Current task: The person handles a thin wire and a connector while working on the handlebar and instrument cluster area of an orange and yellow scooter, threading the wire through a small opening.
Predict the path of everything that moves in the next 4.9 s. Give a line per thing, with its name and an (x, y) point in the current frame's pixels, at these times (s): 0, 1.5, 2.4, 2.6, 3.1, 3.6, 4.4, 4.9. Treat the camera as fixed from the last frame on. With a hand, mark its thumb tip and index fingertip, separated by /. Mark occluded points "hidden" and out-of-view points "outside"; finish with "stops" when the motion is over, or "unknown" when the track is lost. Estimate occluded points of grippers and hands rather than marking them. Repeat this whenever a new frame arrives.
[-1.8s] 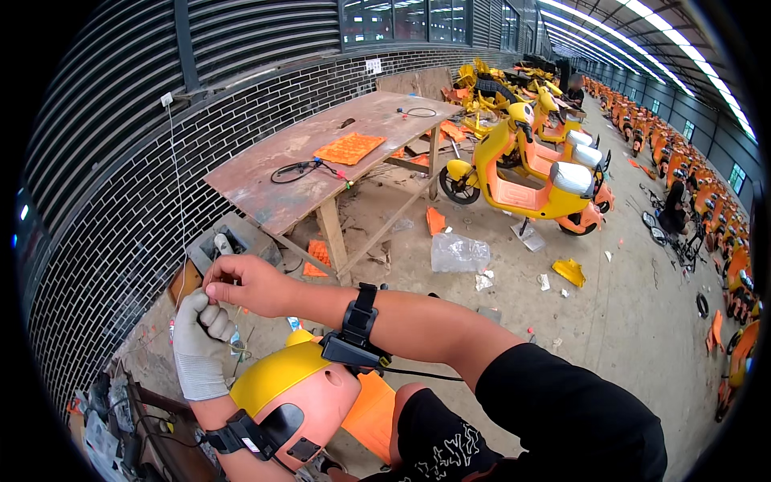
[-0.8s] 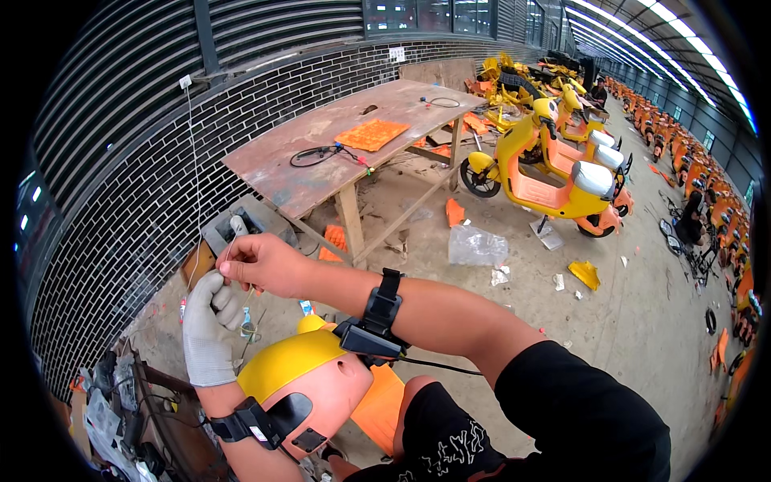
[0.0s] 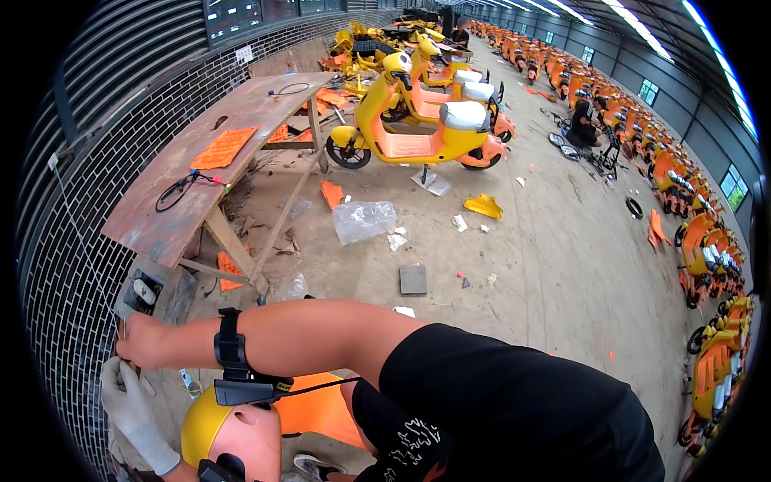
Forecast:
right hand: (126, 344)/(134, 350) (111, 356)/(121, 361) (122, 351)/(141, 357) (124, 345)/(142, 356) (116, 363)/(119, 365) (114, 349)/(120, 347) (122, 347)/(135, 349) (122, 359)/(125, 358)

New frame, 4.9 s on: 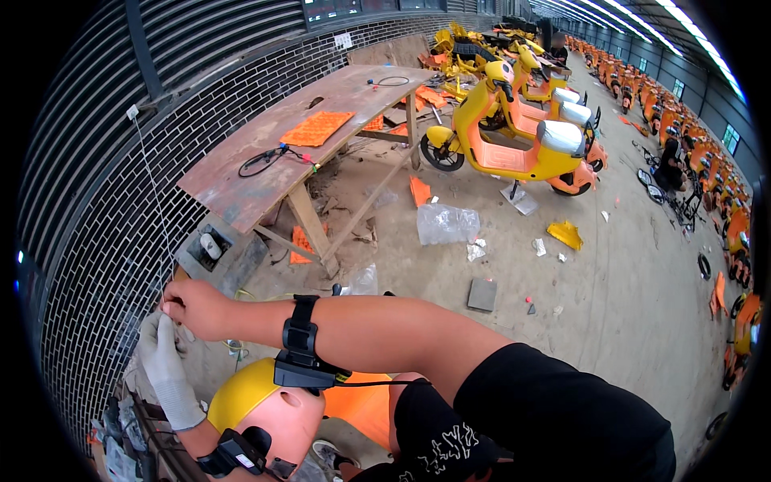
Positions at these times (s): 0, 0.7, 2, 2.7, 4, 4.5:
right hand: (169, 311)/(172, 310) (168, 298)/(174, 302) (172, 308)/(174, 306) (178, 306)/(187, 308) (167, 306)/(182, 311) (161, 307)/(167, 309)

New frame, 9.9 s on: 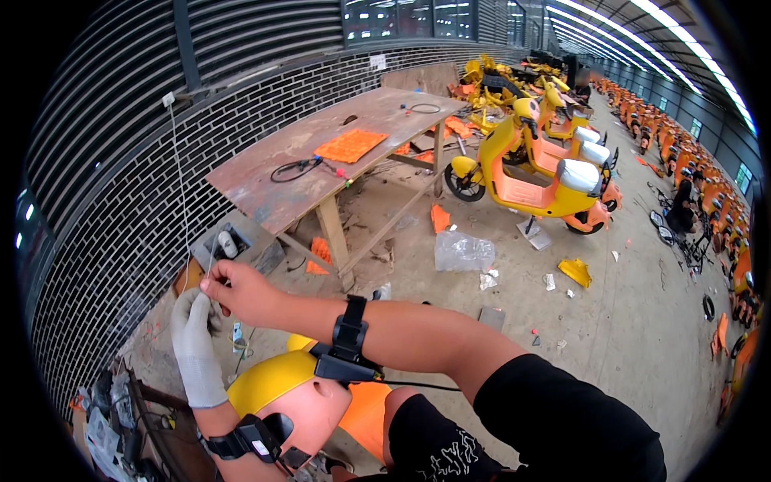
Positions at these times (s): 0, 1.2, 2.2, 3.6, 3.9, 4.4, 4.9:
thin pale wire: (204, 282) (204, 287) (213, 286) (211, 301) (202, 287) stops
left hand: (201, 297)/(208, 300) (199, 297)/(206, 299) (210, 299)/(211, 300) (212, 309)/(210, 305) (192, 296)/(199, 295) (196, 299)/(201, 305) (200, 302)/(204, 309)
right hand: (203, 288)/(208, 292) (205, 289)/(210, 293) (213, 289)/(223, 294) (217, 297)/(227, 309) (214, 288)/(211, 289) (210, 288)/(202, 283) (203, 282)/(206, 292)

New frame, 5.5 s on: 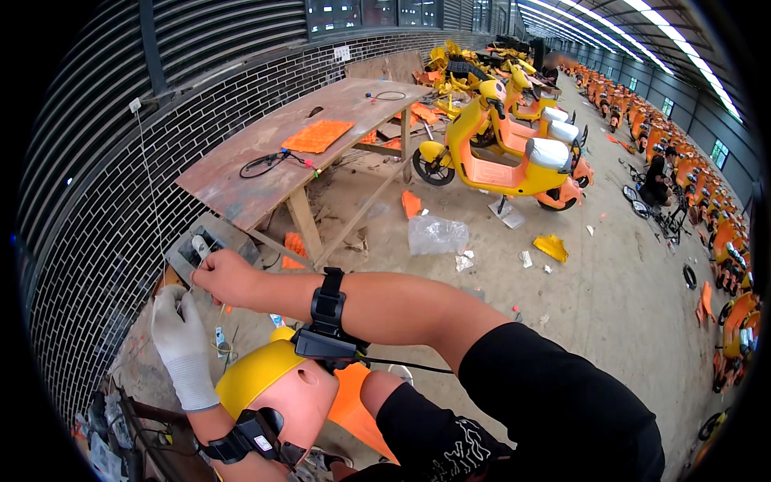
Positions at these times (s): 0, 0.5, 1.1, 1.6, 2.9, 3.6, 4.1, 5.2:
thin pale wire: (193, 280) (162, 281) (180, 287) (180, 292) (184, 282) (202, 275) (208, 278) (197, 274)
left hand: (183, 297)/(181, 294) (177, 297)/(166, 287) (178, 295)/(192, 292) (177, 300)/(189, 301) (179, 298)/(186, 292) (202, 292)/(203, 289) (206, 298)/(203, 294) (197, 293)/(204, 291)
right hand: (192, 276)/(203, 287) (210, 244)/(220, 242) (197, 306)/(197, 295) (192, 300)/(187, 292) (194, 280)/(187, 279) (200, 278)/(206, 282) (208, 278)/(218, 285) (195, 269)/(210, 280)

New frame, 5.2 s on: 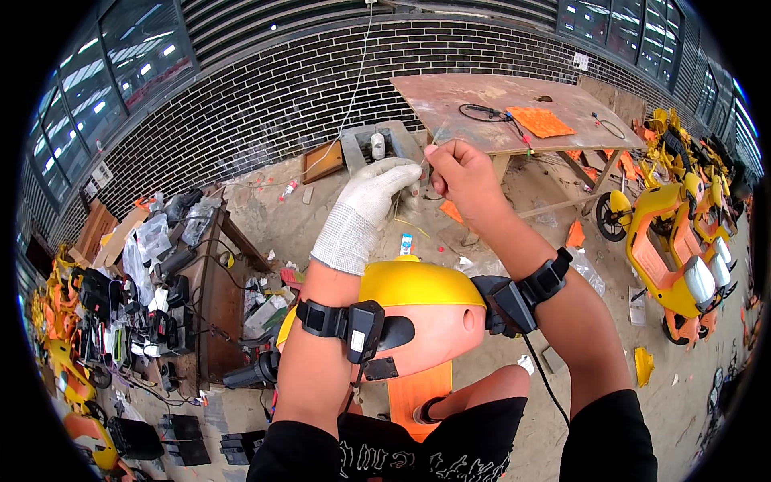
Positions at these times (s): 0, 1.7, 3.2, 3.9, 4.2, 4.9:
thin pale wire: (425, 154) (398, 155) (400, 156) (406, 163) (399, 158) (396, 156)
left hand: (414, 168)/(419, 171) (388, 163)/(396, 162) (390, 164)/(401, 166) (406, 175)/(398, 175) (397, 167)/(395, 172) (390, 165)/(402, 165)
right hand: (428, 149)/(431, 167) (407, 157)/(405, 163) (405, 159)/(403, 164) (407, 168)/(412, 178) (405, 161)/(402, 165) (404, 158)/(398, 160)

